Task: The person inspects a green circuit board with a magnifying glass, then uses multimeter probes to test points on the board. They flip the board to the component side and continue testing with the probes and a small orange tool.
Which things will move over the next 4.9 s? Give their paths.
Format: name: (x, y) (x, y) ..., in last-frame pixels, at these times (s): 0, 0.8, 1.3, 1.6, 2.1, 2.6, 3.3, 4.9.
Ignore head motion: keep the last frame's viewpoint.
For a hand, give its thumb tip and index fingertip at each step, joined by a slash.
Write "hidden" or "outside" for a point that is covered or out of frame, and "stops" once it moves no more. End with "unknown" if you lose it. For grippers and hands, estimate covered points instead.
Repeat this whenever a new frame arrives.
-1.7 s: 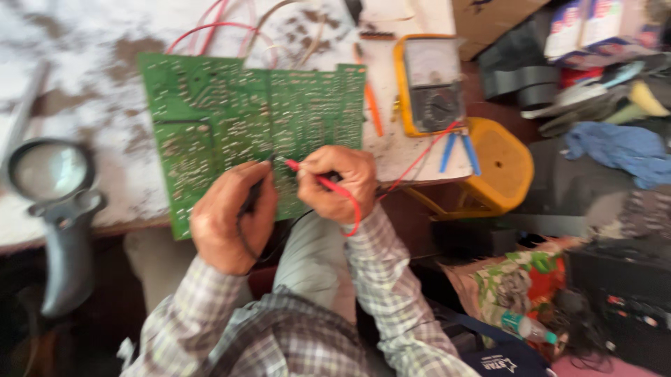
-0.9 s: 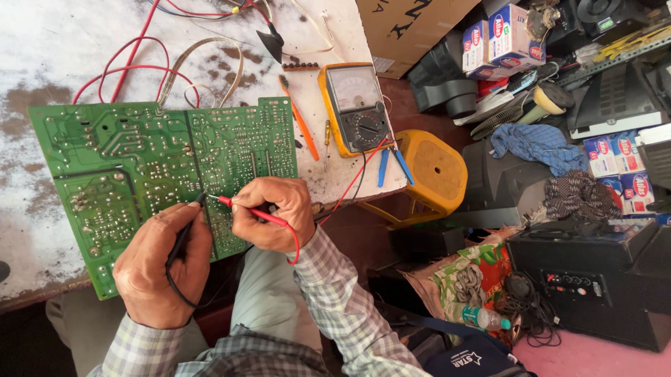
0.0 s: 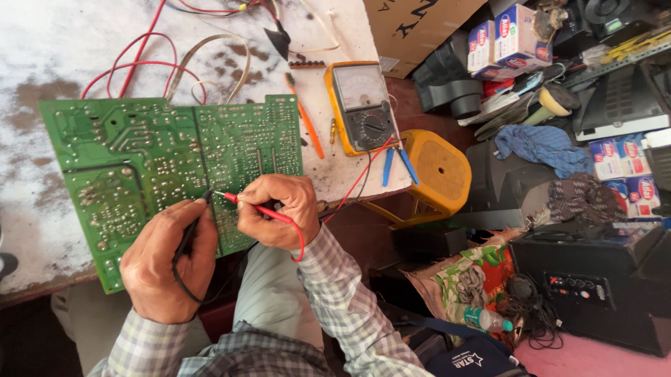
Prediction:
green and brown circuit board: (176, 178) (176, 178) (176, 178) (176, 178) (176, 178) (176, 178) (176, 178) (185, 163)
red multimeter probe: (256, 207) (285, 206) (266, 225) (264, 228) (304, 207) (307, 217) (325, 211) (346, 185)
black multimeter probe: (194, 223) (143, 269) (129, 279) (138, 274) (132, 275) (132, 282) (200, 309) (342, 193)
left hand: (206, 213)/(199, 204) (161, 246)/(145, 241) (149, 259)/(132, 255) (154, 256)/(139, 250) (150, 260)/(135, 255) (150, 262)/(136, 256) (220, 300)/(205, 289) (98, 212)/(62, 189)
right hand: (240, 203)/(253, 201) (276, 201)/(278, 197) (253, 218)/(257, 215) (248, 220)/(254, 217) (297, 199)/(302, 194) (297, 210)/(302, 207) (310, 209)/(304, 199) (320, 190)/(322, 179)

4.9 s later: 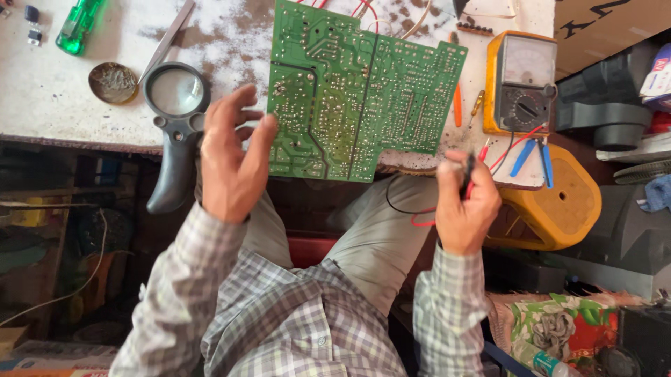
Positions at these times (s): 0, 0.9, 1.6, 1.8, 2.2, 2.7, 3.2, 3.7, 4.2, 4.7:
green and brown circuit board: (360, 94) hidden (323, 99) (328, 111) stops
red multimeter probe: (476, 170) (424, 120) (478, 183) (471, 197) (379, 242) (369, 254) (370, 257) (439, 248) (414, 242) (408, 239)
black multimeter probe: (468, 176) (414, 127) (469, 185) (458, 202) (352, 250) (339, 254) (322, 257) (326, 234) (312, 224) (309, 227)
right hand: (446, 166)/(451, 156) (399, 130)/(396, 116) (457, 184)/(451, 174) (448, 200)/(447, 182) (361, 260)/(359, 236) (349, 273)/(344, 254) (354, 291)/(341, 257) (416, 262)/(425, 229) (398, 234)/(402, 223) (382, 242)/(388, 225)

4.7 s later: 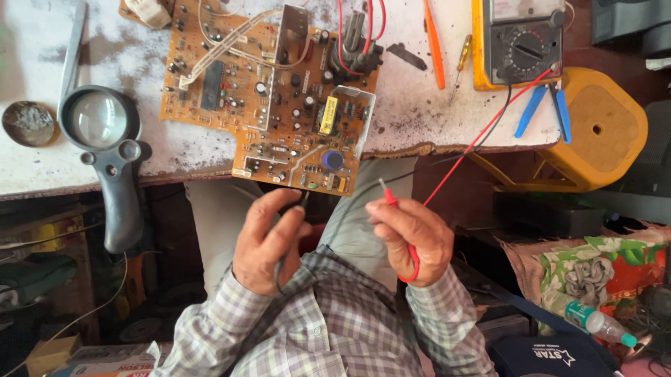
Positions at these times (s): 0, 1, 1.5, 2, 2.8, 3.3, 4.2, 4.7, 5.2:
green and brown circuit board: (273, 94) (273, 94) (273, 94) (269, 88) (290, 95) (291, 100) (294, 98) (295, 97) (289, 77)
red multimeter probe: (399, 218) (368, 235) (488, 199) (582, 205) hidden hidden hidden hidden hidden
black multimeter probe: (291, 220) (342, 240) (460, 182) (574, 196) hidden hidden hidden hidden hidden
orange toothbrush: (434, 40) (434, 40) (434, 40) (434, 40) (440, 19) (331, 138) (308, 110) (305, 115) (294, 108)
left hand: (300, 223)/(300, 208) (338, 246)/(337, 228) (282, 196)/(274, 186) (318, 198)/(265, 132) (338, 188)/(291, 121) (334, 192)/(287, 128) (320, 182)/(290, 129) (319, 179)/(290, 128) (335, 175)/(293, 113)
right hand: (371, 225)/(375, 206) (336, 260)/(337, 230) (470, 195)/(475, 174) (560, 194)/(565, 183) (453, 41)/(464, 40) (370, 170)/(379, 155) (323, 146)/(330, 160) (318, 141)/(324, 149) (335, 109)/(346, 111)

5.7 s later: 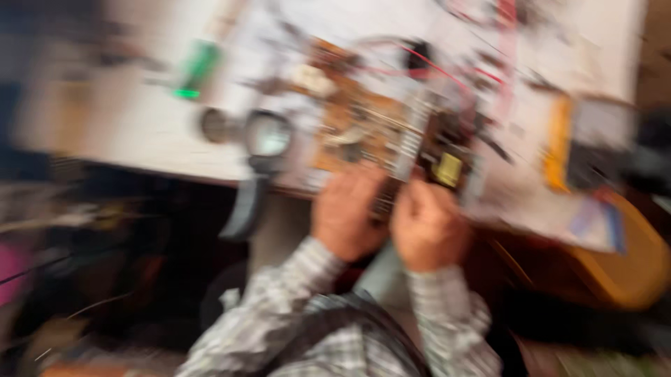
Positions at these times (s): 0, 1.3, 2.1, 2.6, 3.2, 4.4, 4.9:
green and brown circuit board: (393, 141) (389, 162) (406, 158) stops
orange toothbrush: (416, 173) (510, 228) (421, 231) (383, 198) (368, 193) (364, 204) (365, 205)
left hand: (390, 216)/(384, 172) (399, 252)/(373, 191) (368, 223)/(358, 198) (359, 203)/(340, 174) (343, 163)/(338, 160) (340, 161)/(334, 162) (339, 160)/(331, 162)
right hand: (410, 189)/(411, 195) (504, 277)/(515, 263) (435, 261)/(444, 243) (386, 216)/(391, 199) (372, 217)/(375, 197) (365, 234)/(369, 216) (365, 229)/(369, 214)

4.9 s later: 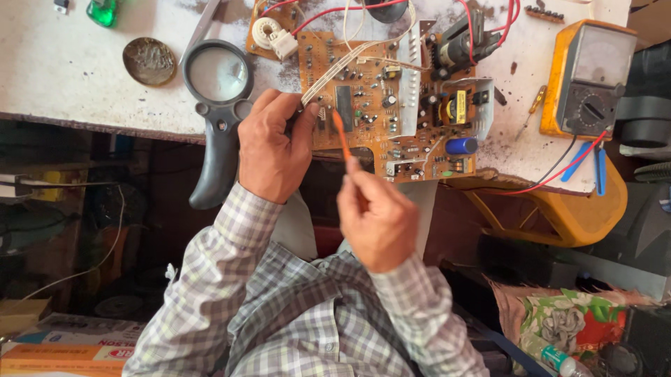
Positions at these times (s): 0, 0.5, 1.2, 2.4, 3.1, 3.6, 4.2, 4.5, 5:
orange toothbrush: (347, 155) (370, 176) (345, 160) (330, 169) (335, 168) (352, 170) (342, 150) stops
left hand: (313, 106)/(303, 109) (316, 113)/(307, 109) (312, 120)/(311, 108) (300, 119)/(310, 107) (309, 149)/(315, 101) (313, 155)/(317, 143) (319, 156)/(322, 137) (322, 151)/(322, 137) (319, 160)/(319, 150)
right hand: (346, 184)/(349, 167) (373, 198)/(381, 175) (351, 178)/(353, 167) (339, 194)/(341, 181) (338, 191)/(339, 177) (353, 192)/(356, 177) (341, 172)/(341, 162) (338, 173)/(341, 158) (340, 178)/(340, 167)

